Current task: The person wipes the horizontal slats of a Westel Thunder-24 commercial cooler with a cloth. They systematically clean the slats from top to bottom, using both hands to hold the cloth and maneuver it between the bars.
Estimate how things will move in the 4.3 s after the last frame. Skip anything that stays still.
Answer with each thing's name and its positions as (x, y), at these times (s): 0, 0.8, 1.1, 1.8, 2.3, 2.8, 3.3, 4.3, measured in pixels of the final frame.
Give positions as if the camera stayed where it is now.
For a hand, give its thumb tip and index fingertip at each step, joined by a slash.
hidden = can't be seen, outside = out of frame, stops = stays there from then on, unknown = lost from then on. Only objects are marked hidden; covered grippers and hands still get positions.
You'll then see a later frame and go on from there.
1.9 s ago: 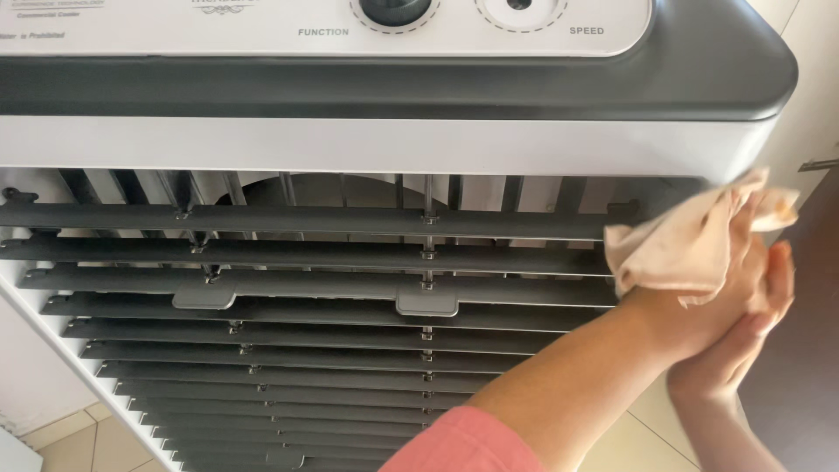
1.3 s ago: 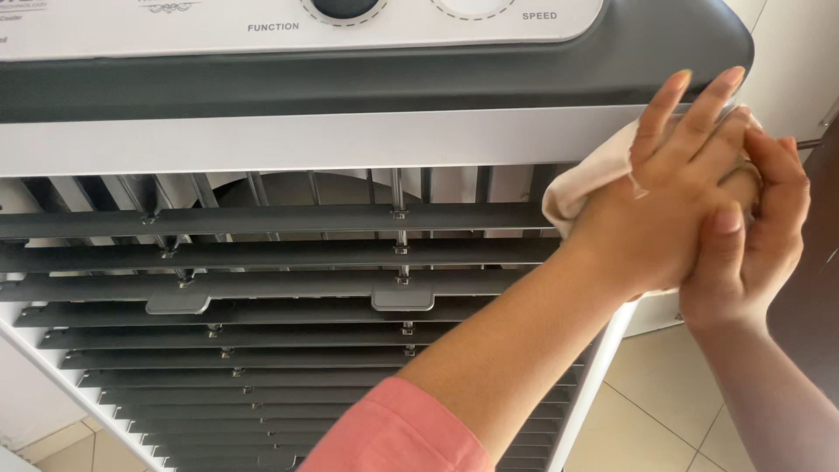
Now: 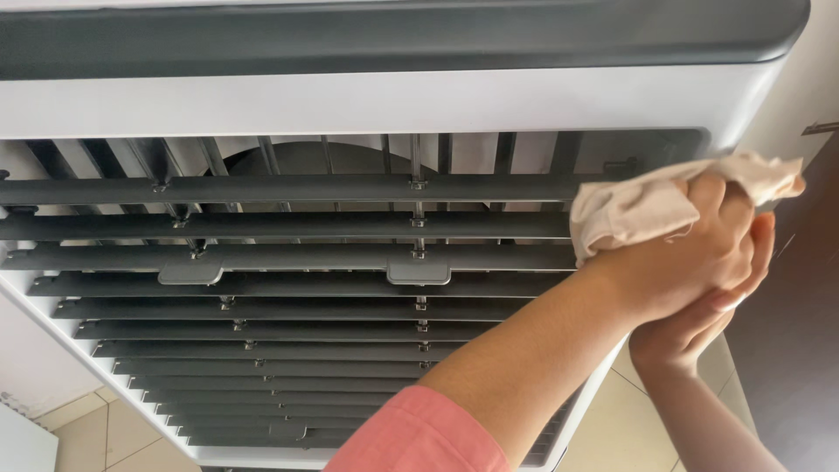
beige cleaning cloth: (666, 199) (656, 71) (652, 206) (532, 274) (504, 276) (578, 293) (493, 292) (428, 296)
left hand: (693, 249)/(688, 239) (745, 110)/(745, 95) (680, 254)/(693, 231) (565, 315)/(565, 283) (536, 322)/(536, 289) (619, 346)/(612, 311) (534, 344)/(528, 309) (449, 349)/(450, 311)
right hand: (728, 296)/(763, 227) (774, 268)/(806, 206) (737, 279)/(729, 253) (675, 311)/(664, 277) (608, 272)/(602, 264) (665, 275)/(652, 271) (641, 266)/(640, 277) (510, 299)/(512, 281)

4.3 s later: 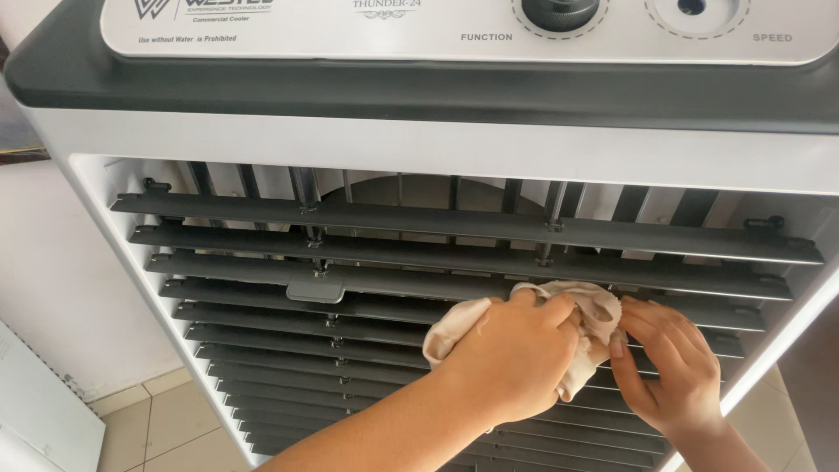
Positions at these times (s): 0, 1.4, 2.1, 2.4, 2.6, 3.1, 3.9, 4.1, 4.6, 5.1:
beige cleaning cloth: (527, 321) (425, 311) (444, 314) (356, 305) (394, 307) (395, 313) (445, 311) (422, 307) (367, 290) (296, 290)
left hand: (550, 379)/(550, 339) (486, 333)/(492, 299) (509, 331)/(512, 293) (400, 320)/(413, 270) (436, 321)/(445, 277) (441, 331)/(455, 293) (495, 340)/(515, 291) (472, 327)/(487, 300) (421, 323)/(420, 302) (324, 305)/(348, 290)
right hand: (614, 333)/(621, 315) (544, 319)/(557, 293) (542, 307)/(538, 292) (544, 301)/(542, 286) (546, 299)/(542, 284) (542, 304)/(540, 288) (538, 301)/(540, 288) (519, 304)/(536, 284) (447, 307)/(443, 271) (415, 287)/(420, 276)

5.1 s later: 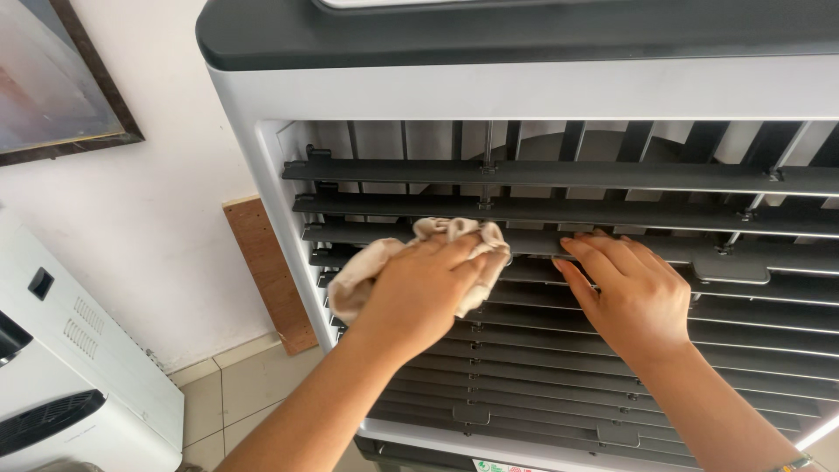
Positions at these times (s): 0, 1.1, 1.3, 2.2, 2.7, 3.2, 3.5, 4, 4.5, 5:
beige cleaning cloth: (419, 265) (320, 272) (367, 273) (380, 278) (357, 285) (453, 305) (334, 286) (399, 298) (366, 295) (485, 304)
left hand: (451, 280)/(473, 264) (357, 278)/(355, 227) (411, 286)/(394, 234) (433, 292)/(414, 239) (388, 295)/(398, 261) (483, 333)/(489, 283) (371, 309)/(369, 255) (432, 319)/(441, 260) (397, 309)/(395, 252) (523, 328)/(534, 281)
right hand: (562, 257)/(571, 245) (564, 263)/(574, 246) (564, 264)/(577, 249) (566, 302)/(542, 275) (548, 271)/(539, 267) (553, 275)/(542, 270) (553, 276)/(540, 269) (552, 274)/(544, 270) (558, 300)/(543, 269) (679, 328)/(662, 298)

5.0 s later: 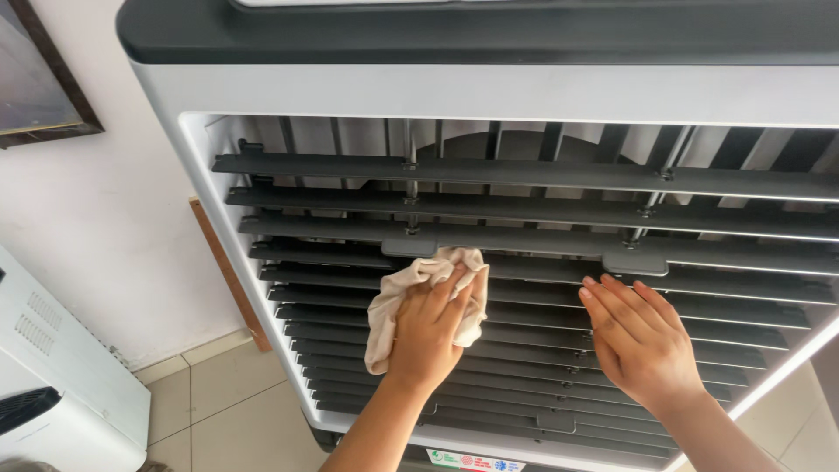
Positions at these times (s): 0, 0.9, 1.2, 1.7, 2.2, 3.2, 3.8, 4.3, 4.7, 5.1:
beige cleaning cloth: (426, 299) (396, 299) (469, 298) (507, 296) (463, 300) (460, 306) (498, 316) (615, 322) (700, 319) (619, 322)
left hand: (464, 321)/(470, 276) (429, 322)/(442, 285) (503, 323)/(520, 289) (531, 341)/(565, 298) (496, 332)/(510, 286) (498, 329)/(505, 273) (532, 325)/(536, 279) (658, 357)/(672, 302) (780, 341)/(775, 296) (656, 346)/(668, 289)
right hand: (601, 319)/(584, 290) (619, 290)/(642, 280) (619, 289)/(641, 279) (621, 293)/(639, 283) (621, 291)/(643, 280) (623, 290)/(641, 281) (648, 301)/(644, 284) (710, 312)/(711, 298) (828, 297)/outside outside

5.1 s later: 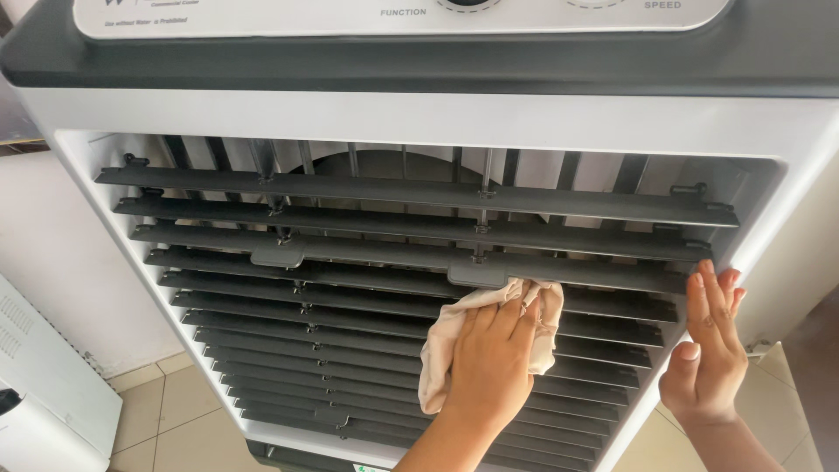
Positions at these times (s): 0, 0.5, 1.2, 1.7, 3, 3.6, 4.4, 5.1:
beige cleaning cloth: (490, 333) (576, 335) (598, 337) (491, 330) (371, 320) (218, 294) (187, 298) (340, 326)
left hand: (524, 358)/(533, 304) (645, 362)/(656, 312) (667, 349)/(675, 304) (526, 353)/(541, 300) (411, 336)/(422, 308) (255, 313)/(256, 289) (214, 305)/(223, 283) (376, 337)/(370, 314)
right hand: (682, 342)/(696, 277) (652, 368)/(659, 281) (661, 373)/(699, 318) (667, 349)/(704, 309) (478, 341)/(469, 306) (396, 319)/(391, 282) (388, 318)/(385, 281) (417, 338)/(402, 297)

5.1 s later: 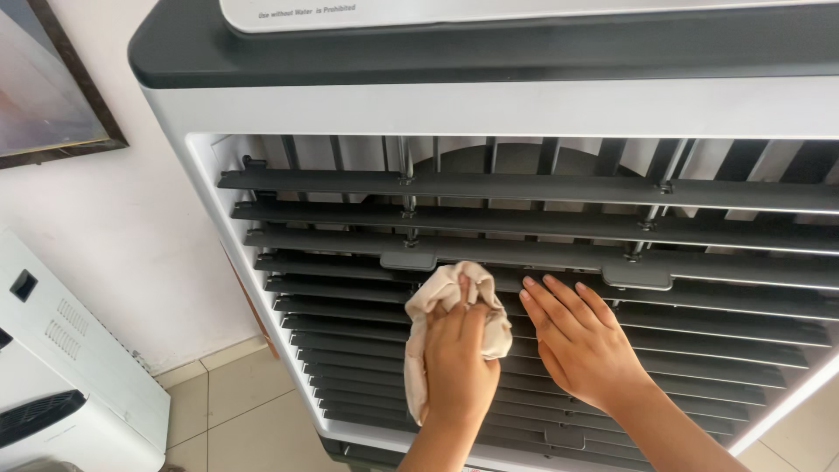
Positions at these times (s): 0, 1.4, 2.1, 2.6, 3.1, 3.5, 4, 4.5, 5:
beige cleaning cloth: (454, 325) (642, 339) (709, 334) (721, 334) (615, 331) (634, 334) (446, 316) (474, 320) (474, 320)
left hand: (490, 335)/(489, 311) (680, 376)/(704, 307) (762, 370)/(793, 314) (774, 373)/(806, 313) (669, 353)/(682, 299) (675, 362)/(713, 319) (487, 341)/(491, 294) (516, 328)/(525, 288) (517, 318)/(515, 268)
right hand: (541, 336)/(526, 293) (764, 332)/(763, 298) outside/(832, 292) outside (812, 347)/(820, 288) (708, 337)/(770, 292) (565, 352)/(570, 309) (548, 330)/(558, 278) (570, 338)/(575, 290)

